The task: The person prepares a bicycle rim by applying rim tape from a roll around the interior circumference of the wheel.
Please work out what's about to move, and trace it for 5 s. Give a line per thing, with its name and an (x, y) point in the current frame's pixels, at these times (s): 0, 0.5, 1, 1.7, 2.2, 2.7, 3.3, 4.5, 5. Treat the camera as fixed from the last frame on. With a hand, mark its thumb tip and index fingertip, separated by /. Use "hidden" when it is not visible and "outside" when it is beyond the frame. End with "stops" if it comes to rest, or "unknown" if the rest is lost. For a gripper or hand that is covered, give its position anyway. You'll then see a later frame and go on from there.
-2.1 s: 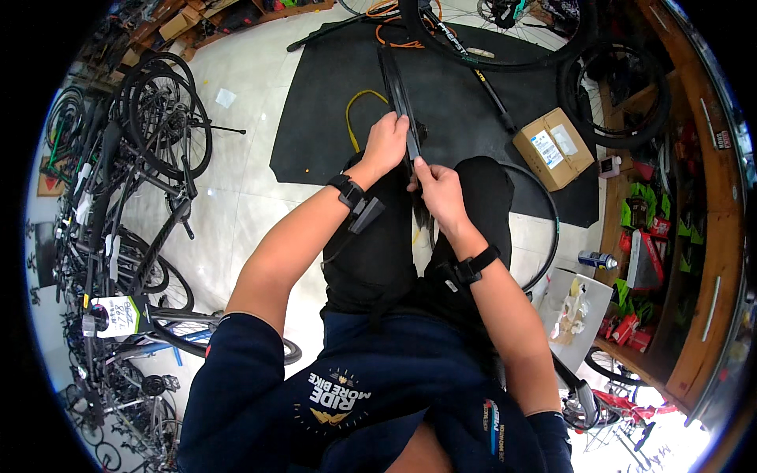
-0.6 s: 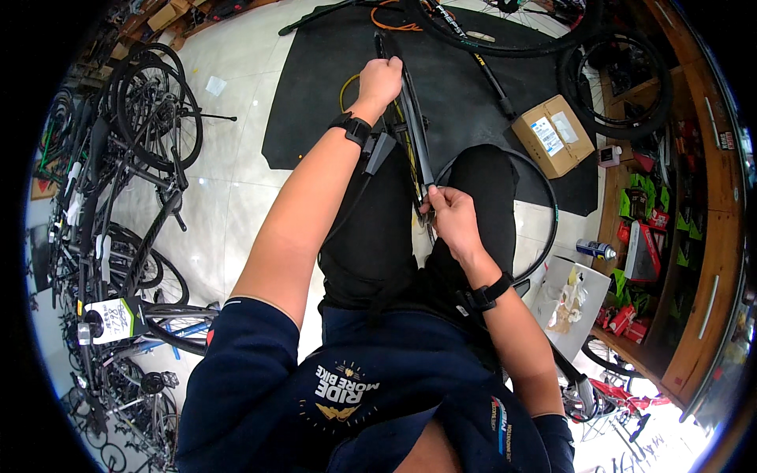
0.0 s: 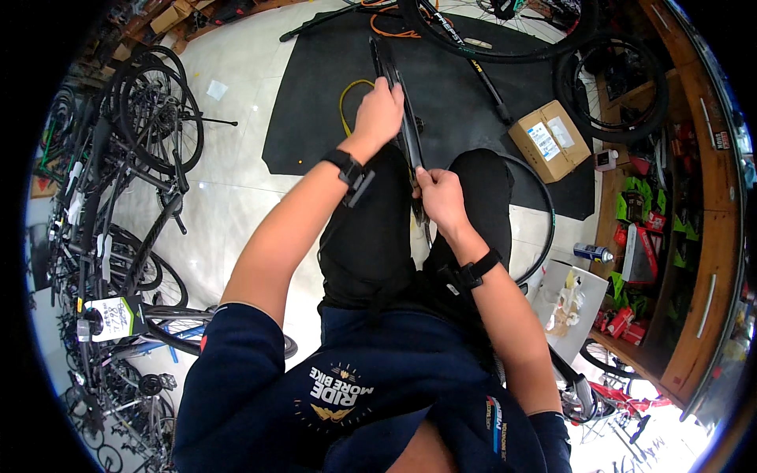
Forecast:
roll of black rim tape: (418, 180) (415, 172) (415, 171) (416, 182) (414, 185) (416, 190) (419, 188) (409, 162) (420, 191)
left hand: (399, 84)/(387, 92) (400, 91)/(390, 97) (387, 66)/(381, 59) (397, 118)/(398, 87) (378, 52)/(375, 45) (384, 52)/(378, 50) (402, 163)/(410, 137) (396, 85)/(391, 102) (400, 59)/(392, 76)
right hand: (418, 169)/(415, 188) (414, 162)/(412, 182) (413, 161)/(411, 181) (413, 171)/(413, 193) (412, 178)/(413, 199) (415, 183)/(414, 204) (419, 178)/(418, 199) (407, 155)/(404, 170) (417, 188)/(412, 197)

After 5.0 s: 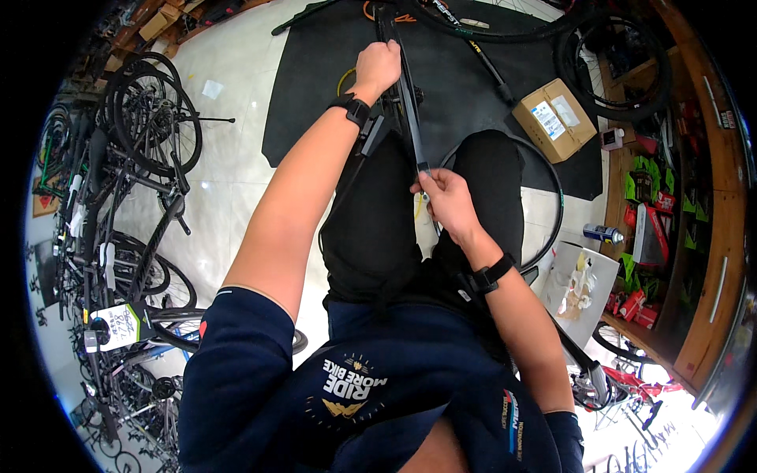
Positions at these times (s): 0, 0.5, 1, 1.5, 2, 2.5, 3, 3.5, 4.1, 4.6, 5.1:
black bicycle wheel rim: (406, 104) (405, 107) (411, 119) (415, 124) (416, 123) (415, 121) (416, 118) (411, 115) (420, 121) (411, 114) (409, 118)
roll of black rim tape: (423, 175) (437, 186) (433, 179) (432, 183) (432, 182) (424, 172) (426, 172) (420, 161) (424, 157) (419, 131) (430, 167)
left hand: (396, 42)/(389, 59) (389, 48)/(389, 62) (391, 50)/(389, 64) (394, 49)/(391, 59) (391, 50)/(386, 58) (394, 59)/(387, 53) (409, 148)/(411, 111) (383, 76)/(389, 54) (403, 130)/(412, 112) (390, 92)/(400, 78) (388, 78)/(396, 62)
right hand: (421, 172)/(416, 181) (435, 184)/(429, 201) (433, 174)/(426, 192) (432, 176)/(427, 197) (431, 174)/(426, 194) (424, 162)/(421, 183) (423, 162)/(422, 184) (418, 151)/(416, 176) (421, 148)/(419, 175) (423, 130)/(415, 142) (429, 165)/(423, 177)

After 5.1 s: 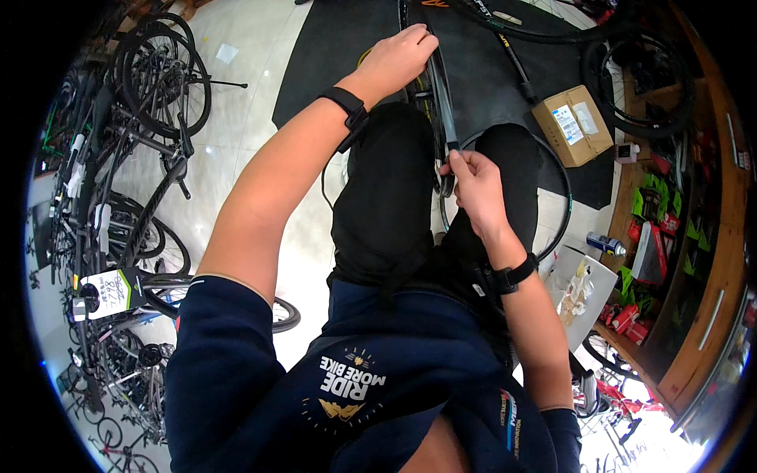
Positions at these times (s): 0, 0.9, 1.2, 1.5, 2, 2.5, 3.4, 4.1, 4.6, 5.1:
roll of black rim tape: (453, 154) (454, 158) (451, 161) (451, 163) (444, 157) (442, 138) (440, 153) (438, 152) (441, 131) (439, 153)
left hand: (418, 57)/(430, 42) (420, 52)/(431, 35) (420, 53)/(429, 37) (421, 57)/(431, 39) (421, 84)/(428, 56) (416, 70)/(421, 46) (404, 46)/(414, 24) (412, 51)/(420, 66) (425, 27)/(422, 43) (427, 25)/(428, 46)
right hand: (453, 151)/(444, 163) (458, 159)/(445, 165) (453, 162)/(441, 169) (453, 162)/(443, 169) (444, 148)/(438, 160) (443, 137)/(437, 151) (437, 145)/(435, 163) (438, 143)/(433, 164) (443, 126)/(425, 146) (442, 146)/(428, 164)

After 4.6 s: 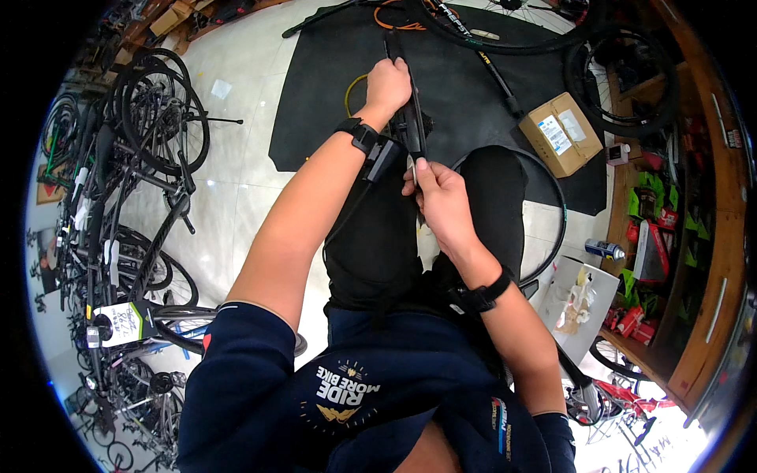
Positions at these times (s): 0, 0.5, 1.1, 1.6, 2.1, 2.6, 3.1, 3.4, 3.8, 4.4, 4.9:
roll of black rim tape: (418, 164) (420, 184) (421, 188) (421, 177) (421, 175) (421, 188) (423, 190) (419, 184) (417, 183) (413, 148) (427, 194)
left hand: (399, 59)/(399, 74) (401, 56)/(404, 77) (396, 54)/(396, 72) (390, 52)/(382, 63) (400, 76)/(395, 89) (398, 59)/(393, 73) (395, 61)/(391, 75) (389, 59)/(383, 76) (407, 115)/(395, 116) (390, 64)/(386, 81) (396, 54)/(392, 71)
right hand: (418, 159)/(404, 179) (421, 178)/(410, 195) (420, 181)/(412, 197) (421, 172)/(412, 188) (420, 167)/(412, 186) (420, 182)/(410, 196) (423, 183)/(415, 199) (418, 175)/(411, 195) (416, 173)/(411, 193) (413, 149)/(403, 163) (427, 185)/(417, 199)

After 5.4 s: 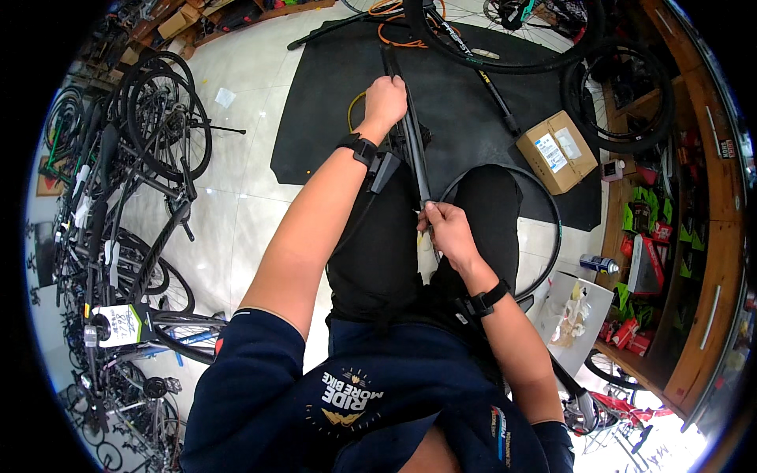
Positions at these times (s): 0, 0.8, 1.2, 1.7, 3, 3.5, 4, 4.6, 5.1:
roll of black rim tape: (426, 210) (419, 200) (417, 186) (421, 175) (424, 202) (422, 194) (424, 188) (421, 167) (423, 180)
left hand: (398, 75)/(395, 91) (402, 107)/(391, 112) (396, 102)/(389, 111) (397, 72)/(389, 83) (396, 86)/(383, 93) (405, 120)/(399, 92) (415, 160)/(410, 131) (407, 109)/(401, 119) (409, 83)/(402, 96)
right hand: (428, 202)/(420, 221) (419, 192)/(414, 212) (418, 184)/(411, 201) (420, 176)/(413, 186) (424, 196)/(419, 214) (422, 187)/(417, 206) (424, 181)/(420, 199) (420, 165)/(413, 188) (424, 177)/(416, 189)

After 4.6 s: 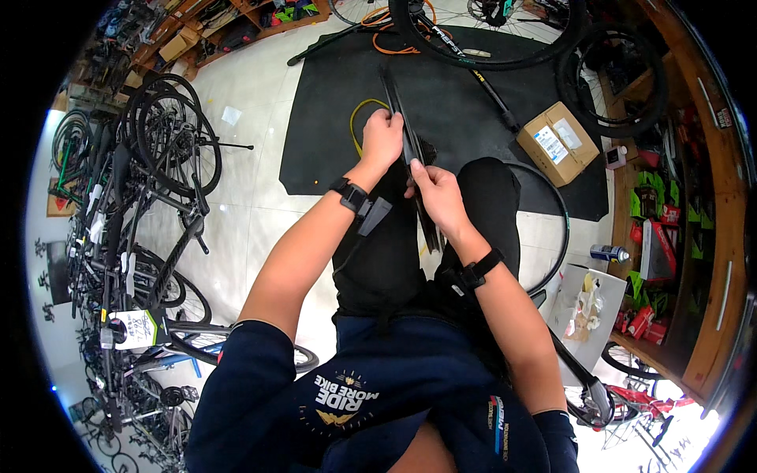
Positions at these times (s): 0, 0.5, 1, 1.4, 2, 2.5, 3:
black bicycle wheel rim: (410, 145) (409, 143) (415, 148) (410, 153) (417, 150) (428, 154) (423, 149)
roll of black rim tape: (414, 167) (416, 178) (426, 215) (421, 216) (419, 210) (437, 205) (432, 213)
left hand: (397, 113)/(393, 123) (397, 88)/(393, 101) (400, 85)/(396, 97) (398, 92)/(388, 96) (409, 117)/(404, 129) (426, 97)/(421, 111) (418, 93)/(415, 110)
right hand: (412, 164)/(409, 187) (417, 175)/(410, 187) (428, 206)/(422, 226) (426, 202)/(422, 223) (416, 207)/(413, 224) (436, 204)/(432, 219) (432, 209)/(429, 227)

